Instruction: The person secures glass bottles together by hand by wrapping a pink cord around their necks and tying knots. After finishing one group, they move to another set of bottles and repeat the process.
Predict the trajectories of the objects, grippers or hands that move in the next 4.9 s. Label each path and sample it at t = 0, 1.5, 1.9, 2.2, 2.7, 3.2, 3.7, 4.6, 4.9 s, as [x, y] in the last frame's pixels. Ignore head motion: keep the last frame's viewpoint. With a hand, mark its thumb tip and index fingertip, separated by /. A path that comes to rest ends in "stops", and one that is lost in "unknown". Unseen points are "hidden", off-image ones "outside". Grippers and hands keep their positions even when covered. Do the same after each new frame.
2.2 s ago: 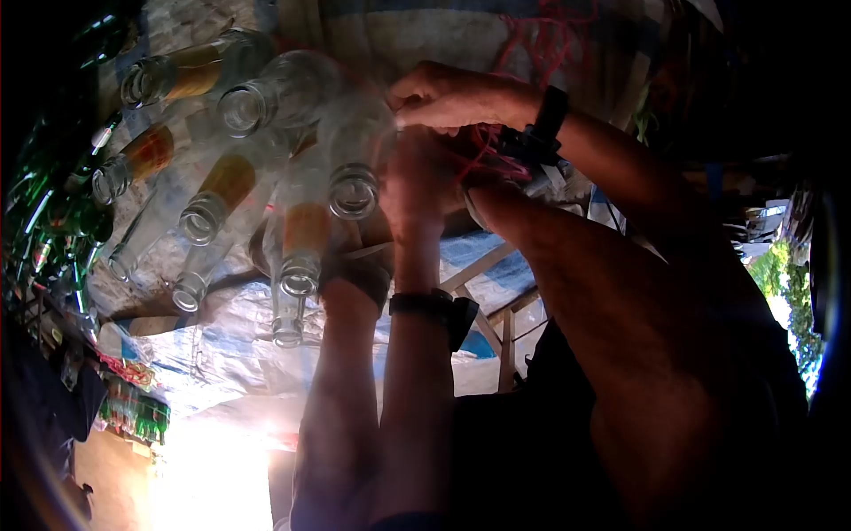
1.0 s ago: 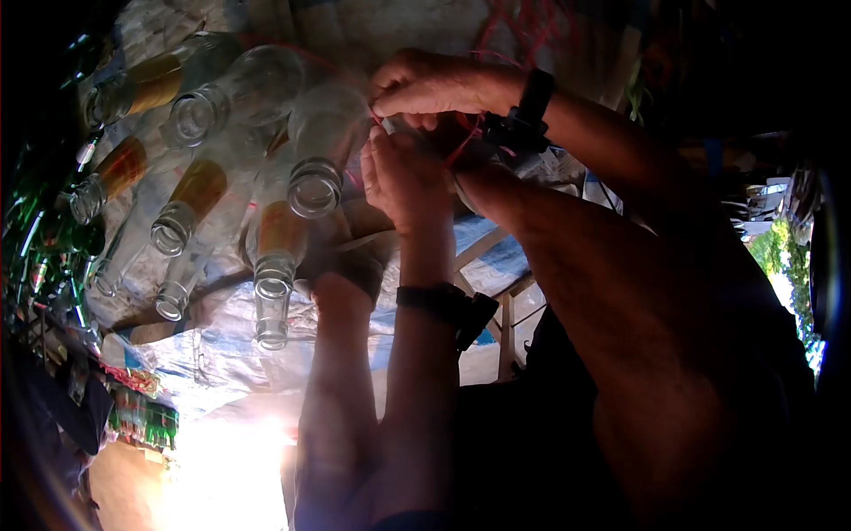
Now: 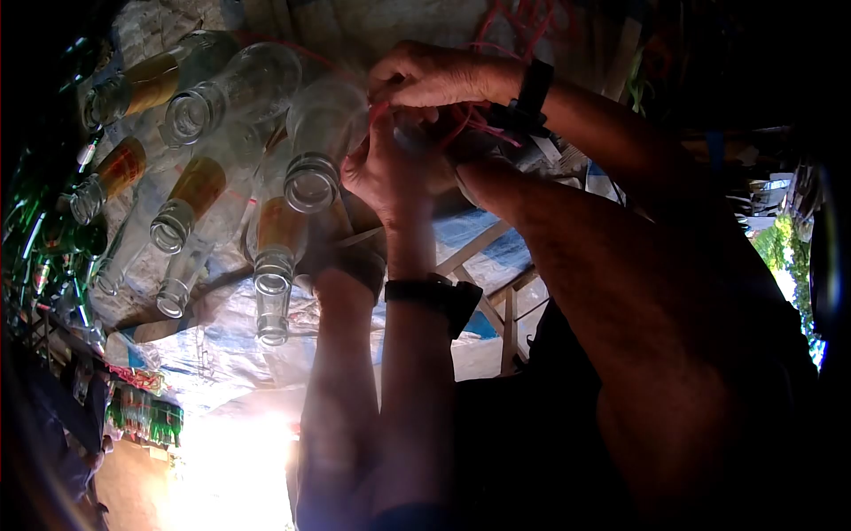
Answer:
pink cord: [376, 114] [368, 137] [370, 151] [363, 148] [364, 141] [369, 106] [372, 101] [372, 106] [372, 111]
left hand: [385, 103]/[392, 99] [406, 108]/[398, 102] [384, 94]/[389, 95] [388, 92]/[392, 91] [390, 92]/[386, 93] [382, 97]/[377, 109] [384, 98]/[376, 98] [377, 98]/[368, 97] [385, 109]/[380, 113]
right hand: [380, 102]/[382, 106] [389, 92]/[392, 97] [394, 90]/[390, 93] [382, 92]/[385, 102] [377, 92]/[384, 101] [379, 87]/[390, 91] [383, 87]/[388, 97] [387, 86]/[394, 94] [381, 76]/[389, 78]

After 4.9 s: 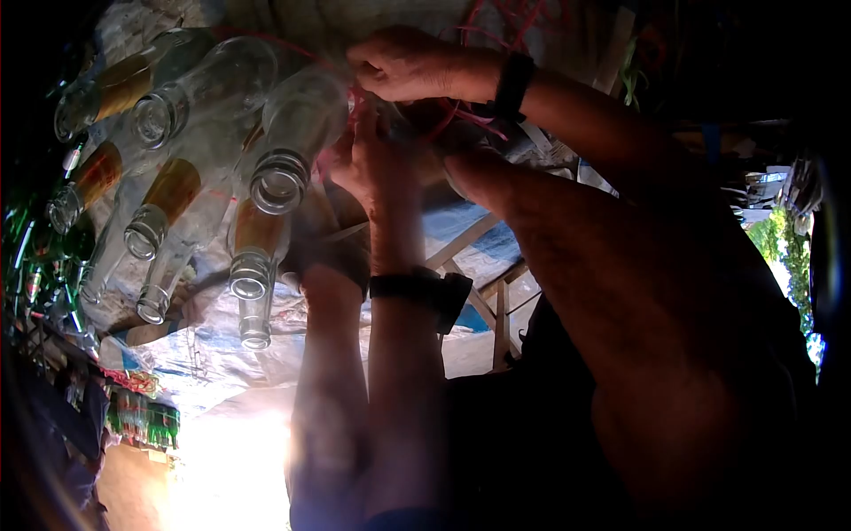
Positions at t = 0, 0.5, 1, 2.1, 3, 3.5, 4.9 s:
pink cord: [355, 104] [352, 114] [351, 109] [360, 123] [424, 132] [478, 172] [478, 172]
left hand: [368, 101]/[363, 105] [359, 110]/[357, 123] [357, 112]/[367, 118] [390, 112]/[406, 112] [358, 225]/[348, 207] [312, 287]/[226, 303] [285, 226]/[261, 225]
right hand: [363, 67]/[371, 70] [346, 60]/[354, 58] [352, 63]/[356, 67] [374, 106]/[390, 104] [474, 137]/[471, 130] [551, 48]/[542, 26] [100, 179]/[77, 166]

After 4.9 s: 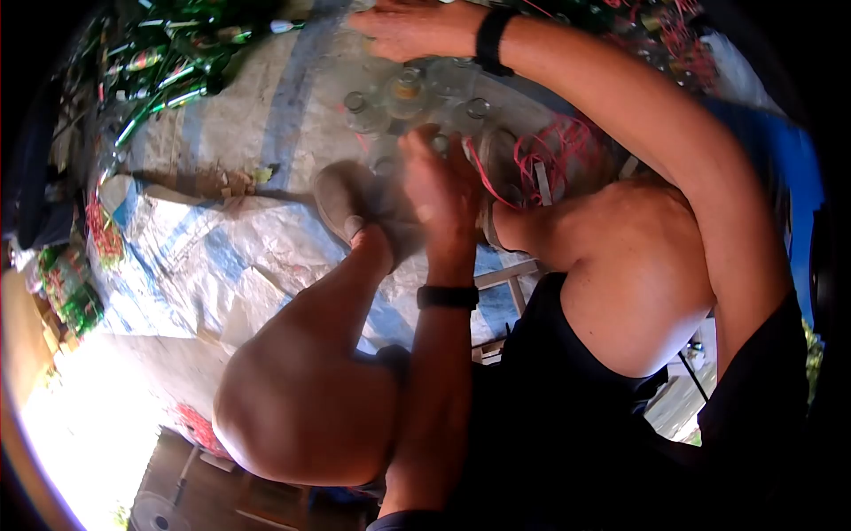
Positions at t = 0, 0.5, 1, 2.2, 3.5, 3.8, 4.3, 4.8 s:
clear glass bottle with gold neck foil and red label: [528, 43] [528, 43] [528, 43] [528, 43] [528, 43] [525, 43] outside [453, 90]
left hand: [458, 130]/[437, 128] [460, 138]/[442, 131] [460, 141]/[440, 131] [454, 143]/[434, 131] [457, 145]/[438, 133] [456, 146]/[437, 133] [455, 148]/[431, 133] [460, 154]/[448, 139]
right hand: [373, 45]/[370, 26] [365, 28]/[369, 24] [371, 36]/[363, 22] [407, 87]/[402, 67] [543, 19]/outside [538, 27]/[546, 12] outside [500, 38]/[521, 12]

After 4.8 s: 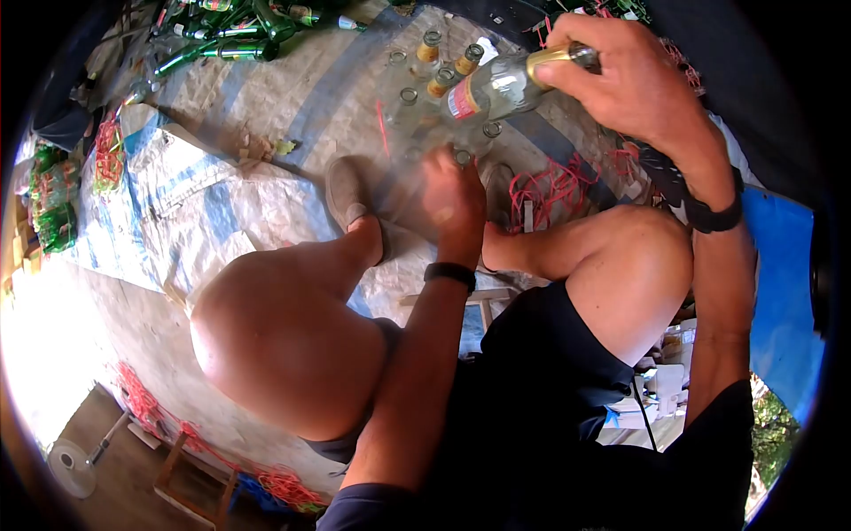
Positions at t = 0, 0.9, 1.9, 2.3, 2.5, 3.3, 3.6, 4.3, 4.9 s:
pink cord: [545, 186] [545, 186] [545, 186] [545, 186] [545, 186] [545, 186] [545, 186] [545, 186] [476, 195]
clear glass bottle with gold neck foil and red label: [508, 84] [447, 113] [433, 123] stops
left hand: [472, 164]/[466, 150] [468, 168]/[447, 154] [476, 165]/[454, 159] [474, 159]/[450, 154] stops
right hand: [543, 61]/[557, 53] [478, 100]/[492, 83] [446, 123]/[451, 101] [443, 130]/[445, 106] [448, 127]/[448, 114] [443, 128]/[450, 108] [443, 128]/[449, 112] [518, 126]/[534, 129] [483, 206]/[481, 217]

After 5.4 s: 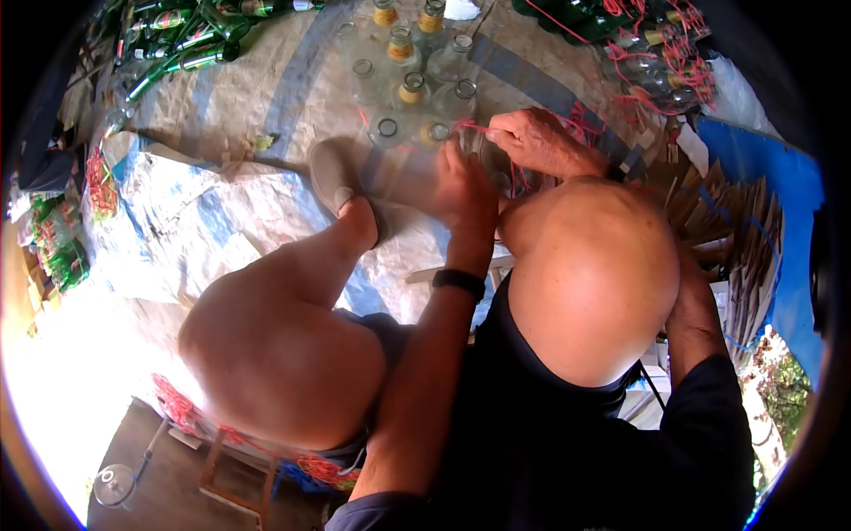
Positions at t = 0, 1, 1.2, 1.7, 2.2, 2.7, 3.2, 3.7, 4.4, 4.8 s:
pink cord: [479, 129] [469, 99] [468, 94] [477, 86] [483, 104] [481, 109] [479, 108] [505, 131] [493, 118] [488, 117]
left hand: [476, 156]/[459, 135] [480, 98]/[448, 75] [477, 101]/[449, 75] [476, 93]/[452, 76] [476, 93]/[451, 79] [479, 106]/[437, 83] [496, 136]/[485, 106] [490, 131]/[488, 125] [458, 147]/[466, 137] [444, 148]/[457, 144]
right hand: [492, 131]/[507, 135] [457, 80]/[473, 74] [457, 70]/[475, 65] [473, 67]/[492, 70] [491, 97]/[498, 98] [502, 115]/[508, 115] [507, 123]/[508, 121] [522, 135]/[527, 130] [539, 114]/[554, 111] [544, 97]/[559, 93]

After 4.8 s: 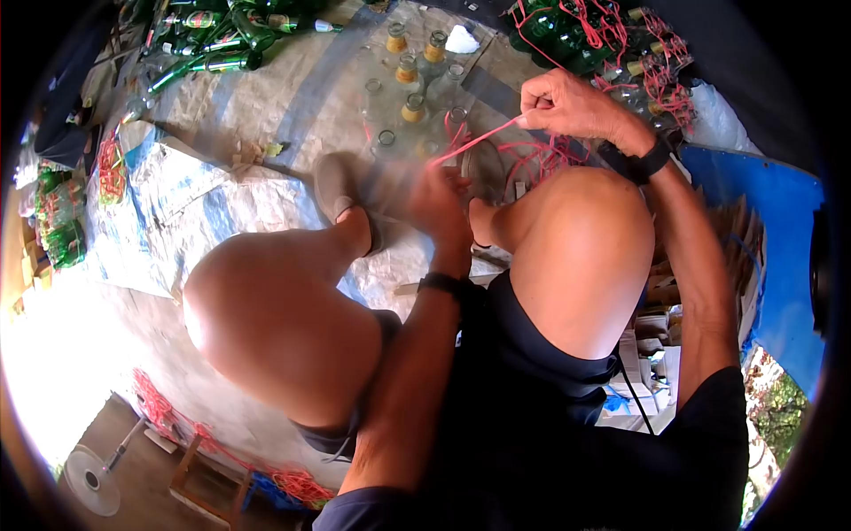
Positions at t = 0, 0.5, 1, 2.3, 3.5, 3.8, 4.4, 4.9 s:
pink cord: [479, 139] [485, 107] [403, 96] [368, 98] [364, 90] [364, 91] [363, 95] [362, 84]
left hand: [437, 160]/[449, 158] [434, 163]/[440, 158] [416, 162]/[429, 162] [397, 154]/[411, 155] [384, 149]/[402, 153] [423, 163]/[435, 163] [471, 130]/[436, 114] [462, 121]/[438, 109]
right hand: [523, 115]/[537, 112] [535, 67]/[548, 71] [406, 34]/[418, 37] [348, 43]/[367, 32] [400, 21]/[411, 22] [433, 25]/[439, 30] [460, 59]/[464, 62] [472, 76]/[468, 73]

